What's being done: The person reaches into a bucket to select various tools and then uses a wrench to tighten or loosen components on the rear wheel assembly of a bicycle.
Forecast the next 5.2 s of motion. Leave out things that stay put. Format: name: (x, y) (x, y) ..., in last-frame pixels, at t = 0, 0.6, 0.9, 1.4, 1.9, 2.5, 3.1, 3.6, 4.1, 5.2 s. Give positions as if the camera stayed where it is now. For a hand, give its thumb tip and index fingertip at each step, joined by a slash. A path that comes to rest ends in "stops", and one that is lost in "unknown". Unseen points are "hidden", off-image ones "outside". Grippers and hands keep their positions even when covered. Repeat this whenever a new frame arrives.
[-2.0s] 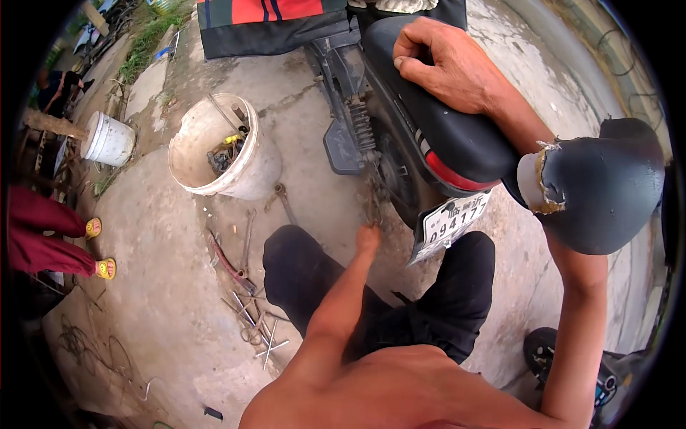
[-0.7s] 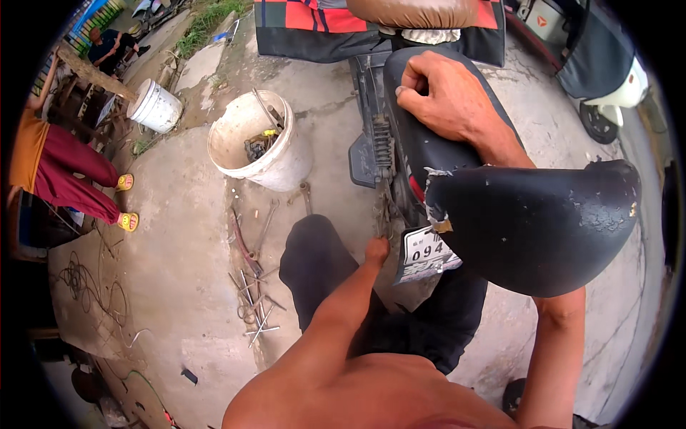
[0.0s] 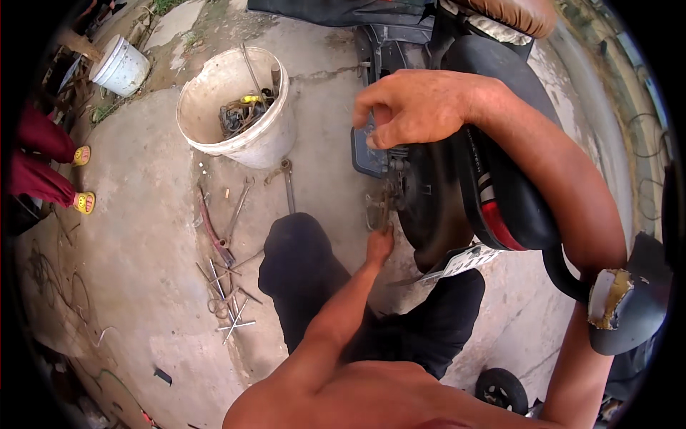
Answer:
large rusty open-end wrench: (386, 214) (379, 212) (367, 214) hidden hidden (389, 182) (355, 176) (327, 199) (335, 232) (377, 223)
left hand: (389, 226)/(386, 230) (373, 227)/(384, 241) (364, 230)/(369, 237) (373, 231)/(378, 237) (402, 187)/(409, 198) (395, 178)/(380, 155) (360, 157)/(354, 155) (293, 252)/(292, 229) (334, 252)/(337, 248) (384, 237)/(381, 242)
right hand: (375, 133)/(373, 108) (369, 123)/(371, 113) (351, 105)/(354, 95) (351, 112)/(346, 94) (361, 117)/(344, 101) (393, 114)/(374, 88) (403, 79)/(380, 69) (393, 86)/(375, 72) (395, 93)/(380, 75) (391, 59)/(372, 62)

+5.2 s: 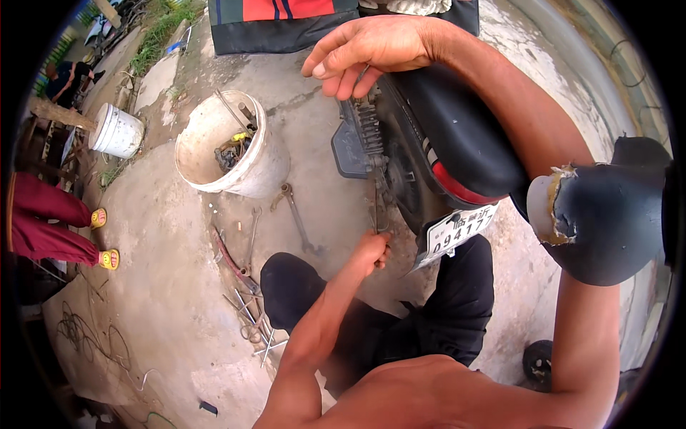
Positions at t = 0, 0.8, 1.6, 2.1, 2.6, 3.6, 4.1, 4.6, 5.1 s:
large rusty open-end wrench: (376, 220) (372, 227) (341, 177) (355, 216) (375, 222) (335, 205) (355, 186) (361, 187) (362, 189)
left hand: (386, 231)/(384, 237) (380, 251)/(379, 244) (353, 199)/(363, 199) (362, 234)/(367, 241) (379, 235)/(377, 239) (360, 212)/(360, 204) (375, 185)/(374, 182) (376, 184)/(376, 189) (373, 187)/(374, 192)

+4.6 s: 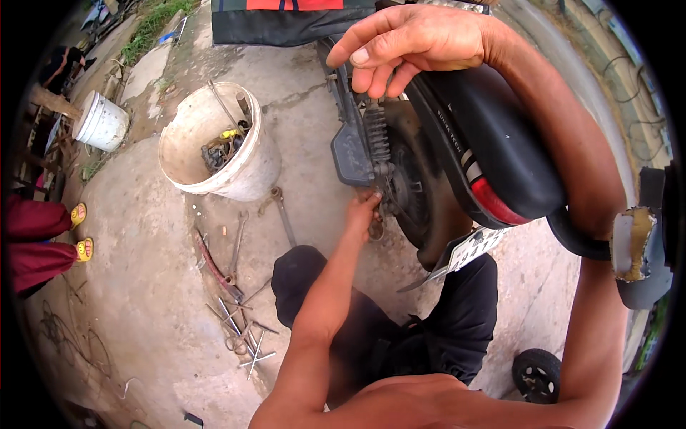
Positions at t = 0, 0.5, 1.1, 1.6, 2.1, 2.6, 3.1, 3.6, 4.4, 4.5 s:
large rusty open-end wrench: (363, 194) (363, 196) (362, 220) (357, 212) (355, 207) (358, 206) (362, 206) (382, 239) (359, 197) (362, 196)
left hand: (379, 192)/(379, 197) (375, 194)/(376, 200) (356, 237)/(352, 236) (344, 220)/(344, 215) (345, 219)/(344, 212) (348, 212)/(349, 205) (351, 214)/(353, 208) (394, 240)/(395, 246) (375, 195)/(372, 193) (377, 193)/(375, 193)
right hand: (357, 57)/(340, 65) (356, 50)/(340, 58) (354, 72)/(341, 76) (360, 64)/(344, 67) (360, 62)/(341, 64) (360, 58)/(343, 63) (361, 56)/(341, 62) (363, 73)/(350, 74) (355, 78)/(344, 74) (359, 79)/(345, 72)

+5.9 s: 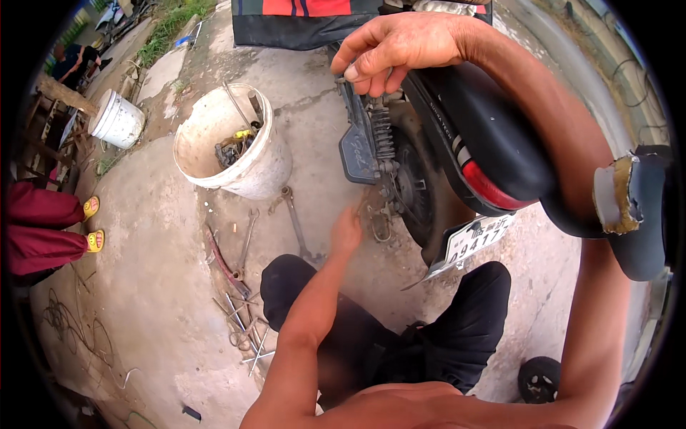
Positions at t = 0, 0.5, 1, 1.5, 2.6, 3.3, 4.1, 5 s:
large rusty open-end wrench: (359, 204) (367, 207) (390, 244) (363, 209) (375, 201) (373, 189) (368, 208) (386, 237)
left hand: (357, 212)/(354, 213) (361, 217)/(360, 214) (405, 227)/(410, 234) (360, 219)/(357, 217) (393, 196)/(387, 188) (386, 188)/(383, 195) (369, 213)/(366, 212) (404, 220)/(414, 228)
right hand: (350, 74)/(342, 73) (349, 75)/(340, 73) (353, 71)/(343, 76) (355, 69)/(343, 64) (365, 61)/(350, 61) (350, 73)/(342, 72) (353, 64)/(340, 65) (350, 58)/(341, 70)

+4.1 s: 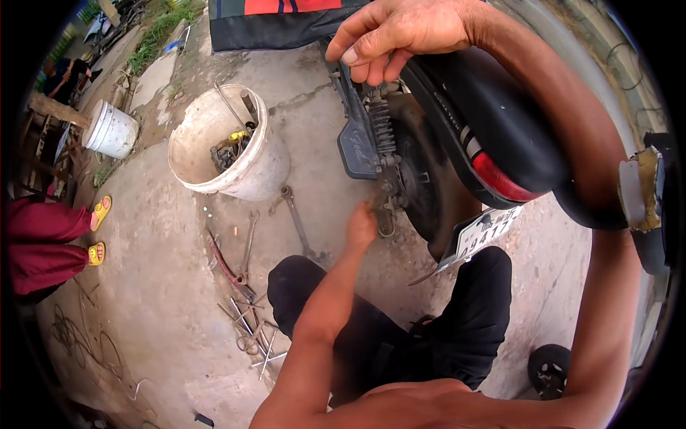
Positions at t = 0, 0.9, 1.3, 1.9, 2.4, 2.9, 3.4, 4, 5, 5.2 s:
large rusty open-end wrench: (371, 204) (392, 234) (372, 201) (372, 195) (373, 198) (383, 218) (368, 211) (363, 204) (377, 181) (375, 180)
left hand: (372, 209)/(369, 207) (411, 215)/(420, 223) (371, 212)/(367, 209) (371, 201)/(370, 191) (373, 208)/(371, 201) (392, 200)/(398, 199) (367, 215)/(363, 220) (365, 205)/(363, 199) (390, 182)/(387, 187) (389, 183)/(385, 186)
right hand: (351, 55)/(336, 58) (347, 49)/(338, 63) (352, 56)/(334, 59) (349, 48)/(335, 55) (338, 46)/(326, 56) (342, 42)/(332, 59) (352, 58)/(336, 61) (350, 47)/(334, 53) (355, 56)/(339, 59) (353, 56)/(337, 59)

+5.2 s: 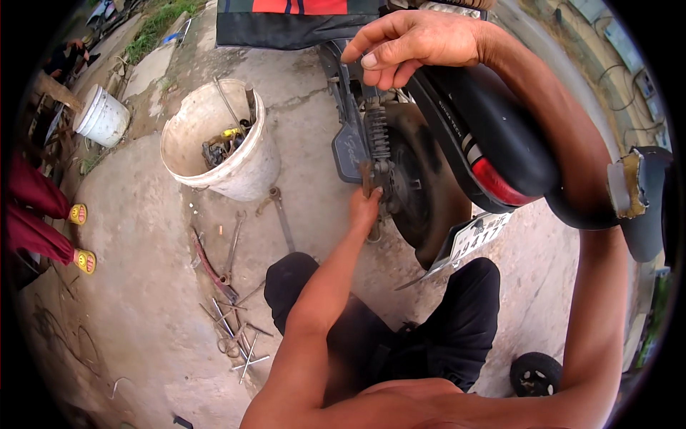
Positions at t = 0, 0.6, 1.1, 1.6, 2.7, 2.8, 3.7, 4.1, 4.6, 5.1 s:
large rusty open-end wrench: (367, 187) (365, 203) (356, 205) (358, 208) (371, 238) (411, 261) (362, 207) (362, 208) (361, 209) (375, 190)
left hand: (380, 190)/(376, 193) (367, 208)/(363, 206) (355, 204)/(356, 198) (357, 211)/(358, 200) (380, 233)/(378, 230) (424, 244)/(423, 247) (358, 211)/(356, 208) (368, 218)/(365, 215) (376, 192)/(374, 190) (383, 188)/(375, 195)
right hand: (371, 61)/(351, 62) (372, 61)/(349, 60) (371, 62)/(351, 61) (375, 56)/(350, 60) (360, 56)/(340, 69) (379, 56)/(359, 66) (378, 62)/(353, 61) (364, 58)/(342, 58) (373, 71)/(362, 70) (383, 69)/(365, 65)

